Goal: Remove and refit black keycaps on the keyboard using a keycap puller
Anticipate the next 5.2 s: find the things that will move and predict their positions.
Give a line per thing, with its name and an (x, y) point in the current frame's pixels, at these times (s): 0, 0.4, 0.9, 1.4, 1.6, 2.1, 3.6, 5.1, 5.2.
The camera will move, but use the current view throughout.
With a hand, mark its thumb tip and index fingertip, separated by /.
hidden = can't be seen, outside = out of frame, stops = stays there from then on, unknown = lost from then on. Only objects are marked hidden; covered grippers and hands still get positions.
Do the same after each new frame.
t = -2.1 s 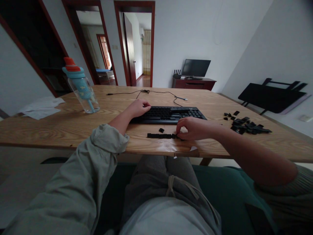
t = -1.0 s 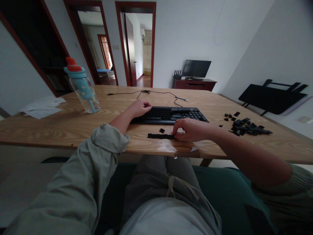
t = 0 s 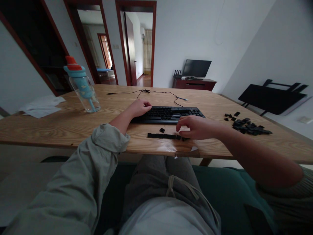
right hand: (181, 134)/(177, 133) (185, 140)/(184, 139) (183, 137)/(182, 137) (188, 135)/(184, 134) (189, 139)/(185, 138) (189, 133)/(186, 132) (196, 140)/(194, 138) (165, 125)/(162, 122) (161, 132)/(159, 130)

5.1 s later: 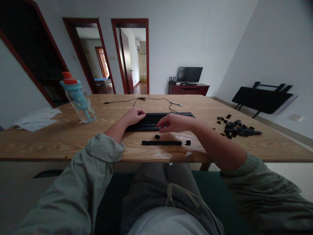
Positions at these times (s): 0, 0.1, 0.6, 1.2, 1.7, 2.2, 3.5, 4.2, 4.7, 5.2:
black keycap: (157, 136) (157, 136) (166, 119) (165, 116) (159, 118) (158, 115) (158, 124) stops
left hand: (146, 115)/(145, 117) (145, 115)/(145, 117) (147, 115)/(146, 117) (146, 116)/(146, 117) (157, 120)/(157, 119) (159, 120)/(160, 116) (156, 125)/(157, 125) stops
right hand: (160, 132)/(157, 129) (157, 139)/(155, 137) (169, 123)/(165, 121) (165, 120)/(163, 116) (159, 120)/(159, 121) (159, 115)/(162, 116) (162, 126)/(159, 125) stops

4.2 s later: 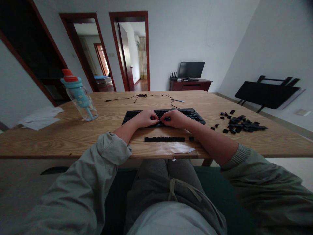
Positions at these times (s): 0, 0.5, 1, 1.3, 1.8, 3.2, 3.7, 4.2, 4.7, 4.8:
black keycap puller: hidden hidden hidden hidden hidden (170, 105) (173, 105) (173, 106) (177, 115) (177, 114)
left hand: (158, 122)/(159, 122) (158, 121)/(159, 122) (159, 122)/(159, 123) (159, 122)/(158, 124) (147, 110)/(149, 108) (159, 120)/(159, 117) (159, 122)/(161, 122) (160, 123)/(161, 123) stops
right hand: (164, 122)/(160, 122) (163, 122)/(161, 122) (163, 123)/(161, 124) (163, 123)/(160, 124) (165, 123)/(160, 122) (165, 107)/(172, 104) (168, 105)/(174, 103) (168, 106)/(173, 104) (165, 121)/(165, 120) (164, 121)/(165, 120)

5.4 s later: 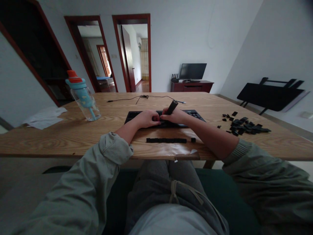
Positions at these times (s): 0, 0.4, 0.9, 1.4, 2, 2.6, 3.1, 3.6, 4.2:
black keycap puller: (172, 108) (169, 108) (161, 106) (156, 108) (171, 99) (179, 99) stops
left hand: (160, 124)/(159, 123) (161, 125)/(162, 123) (162, 125)/(164, 123) (161, 125)/(161, 123) (159, 119)/(159, 118) (163, 114)/(160, 109) (162, 113)/(159, 110) (159, 114)/(161, 109) (160, 114)/(158, 111)
right hand: (163, 117)/(164, 119) (160, 119)/(163, 119) (160, 122)/(161, 122) (160, 123)/(159, 122) (160, 113)/(164, 113) (162, 107)/(164, 108) (164, 105)/(166, 107) (161, 107)/(161, 109) (163, 103)/(165, 107)

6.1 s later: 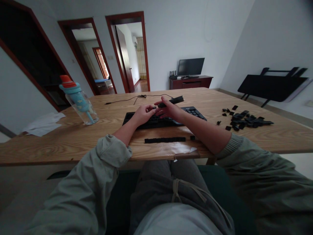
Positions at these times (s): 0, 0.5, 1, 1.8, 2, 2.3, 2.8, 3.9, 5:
black keycap puller: (173, 101) (177, 98) (177, 97) (176, 100) (176, 100) (177, 100) (173, 101) hidden (179, 106)
black keycap: (156, 109) (159, 107) (156, 107) (155, 108) (155, 109) (156, 108) (159, 109) (156, 103) (164, 121)
left hand: (158, 110)/(155, 113) (152, 109)/(150, 113) (159, 111)/(155, 105) (157, 112)/(154, 109) (157, 112)/(155, 110) (156, 111)/(157, 107) (158, 111)/(155, 106) (155, 102)/(157, 105) (146, 107)/(148, 110)
right hand: (161, 96)/(155, 105) (165, 94)/(162, 103) (165, 93)/(160, 103) (165, 107)/(161, 105) (165, 108)/(161, 105) (165, 106)/(162, 103) (162, 107)/(160, 103) (158, 108)/(155, 104) (168, 122)/(163, 122)

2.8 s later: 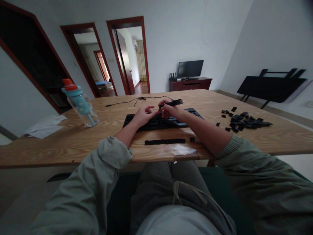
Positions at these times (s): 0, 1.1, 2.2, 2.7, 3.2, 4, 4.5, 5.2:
black keycap puller: (173, 103) hidden (179, 108) stops
black keycap: (159, 111) (156, 105) (164, 122) (165, 123) (165, 123) hidden hidden hidden
left hand: (158, 113)/(155, 108) (155, 104)/(157, 107) (146, 109)/(148, 112) stops
right hand: (162, 109)/(160, 105) (158, 110)/(155, 106) (168, 124)/(163, 124) (168, 124)/(165, 125) (168, 123)/(165, 124) (169, 124)/(166, 125) (168, 124)/(166, 124) (166, 124)/(164, 123)

